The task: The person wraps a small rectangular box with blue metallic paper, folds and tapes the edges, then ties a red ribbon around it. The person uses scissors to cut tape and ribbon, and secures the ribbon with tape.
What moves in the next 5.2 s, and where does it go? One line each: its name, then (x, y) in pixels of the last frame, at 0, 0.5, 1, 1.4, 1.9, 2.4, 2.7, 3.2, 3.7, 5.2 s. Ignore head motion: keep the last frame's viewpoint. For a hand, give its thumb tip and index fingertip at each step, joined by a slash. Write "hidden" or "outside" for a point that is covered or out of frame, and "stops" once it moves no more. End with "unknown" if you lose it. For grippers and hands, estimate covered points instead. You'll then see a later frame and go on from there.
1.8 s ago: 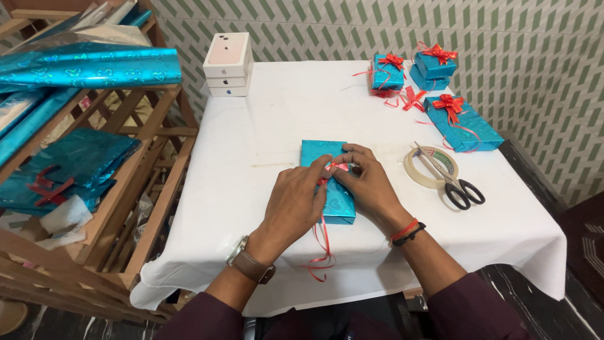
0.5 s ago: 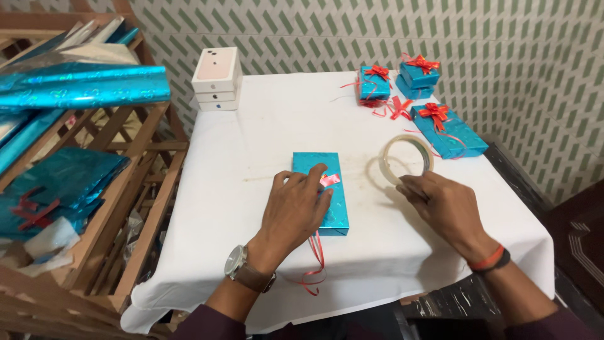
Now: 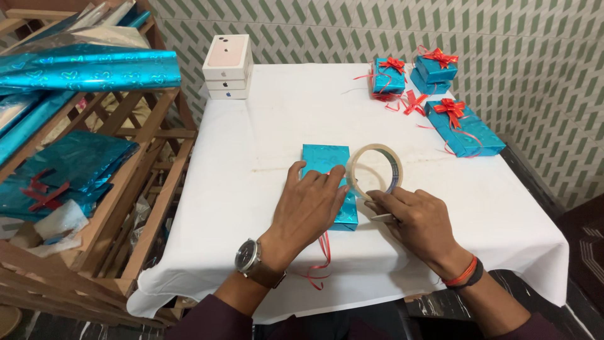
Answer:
roll of clear tape: (376, 171) (371, 176) (353, 183) (369, 187) (386, 189) (374, 193) (364, 193) (381, 203) stops
black-handled scissors: (389, 216) (384, 214) (383, 219) (397, 216) (407, 163) (387, 167) (395, 188) (410, 227) (446, 181) (438, 177)
red ribbon bow with long tails: (325, 242) (324, 244) (323, 243) (336, 173) (335, 174) (333, 173) (333, 173) (335, 173) stops
left hand: (345, 189)/(340, 171) (337, 189)/(336, 179) (336, 190)/(332, 184) (336, 190)/(333, 178) (339, 195)/(339, 170) (336, 192)/(339, 183) (335, 192)/(337, 182) (338, 189)/(333, 187) (335, 192)/(335, 183) (337, 189)/(338, 179)
right hand: (377, 210)/(372, 193) (370, 212)/(382, 195) (371, 220)/(370, 189) (388, 216)/(383, 186) (389, 172)/(389, 158) (371, 175)/(374, 162) (368, 218)/(373, 200) (394, 234)/(395, 219) (434, 160)/(417, 178) (444, 199)/(417, 169)

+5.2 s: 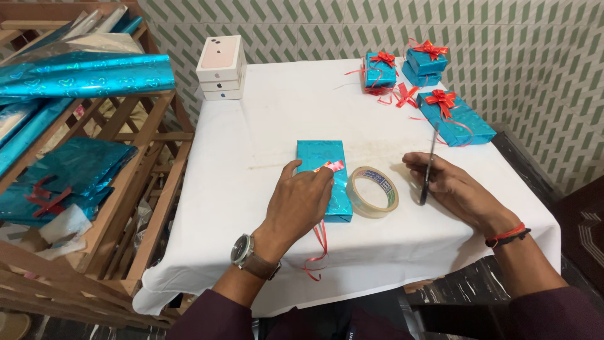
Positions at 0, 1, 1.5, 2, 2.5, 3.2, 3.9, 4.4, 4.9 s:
roll of clear tape: (373, 192) (373, 192) (373, 192) (364, 195) (409, 164) (429, 171) stops
black-handled scissors: (429, 167) (392, 227) (366, 225) (403, 215) (430, 174) (448, 179) (445, 183) stops
right hand: (437, 189)/(409, 161) (441, 216)/(372, 243) (390, 208)/(352, 238) (383, 237)/(381, 230) (417, 194)/(424, 171) (459, 194)/(437, 164) (342, 184)/(340, 175) (340, 186)/(335, 176) (341, 185)/(338, 180)

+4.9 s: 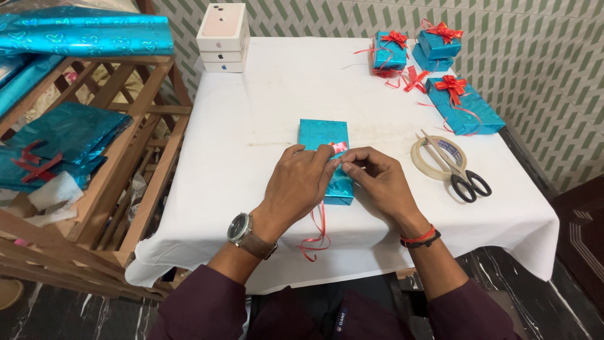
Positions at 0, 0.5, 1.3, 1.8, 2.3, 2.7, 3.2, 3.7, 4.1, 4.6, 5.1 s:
left hand: (337, 161)/(331, 155) (342, 166)/(328, 164) (343, 169)/(325, 164) (342, 170)/(325, 164) (343, 167)/(324, 165) (341, 168)/(324, 163) (338, 162)/(325, 164) (342, 167)/(325, 165) (345, 175)/(324, 164) (323, 165)/(327, 160) (326, 161)/(325, 155)
right hand: (347, 167)/(343, 162) (350, 166)/(346, 165) (350, 169)/(344, 173) (350, 171)/(343, 171) (353, 169)/(347, 170) (352, 172)/(345, 168) (353, 170)/(341, 154) (351, 173)/(346, 165) (361, 166)/(356, 169) (353, 159)/(344, 138) (345, 158)/(335, 145)

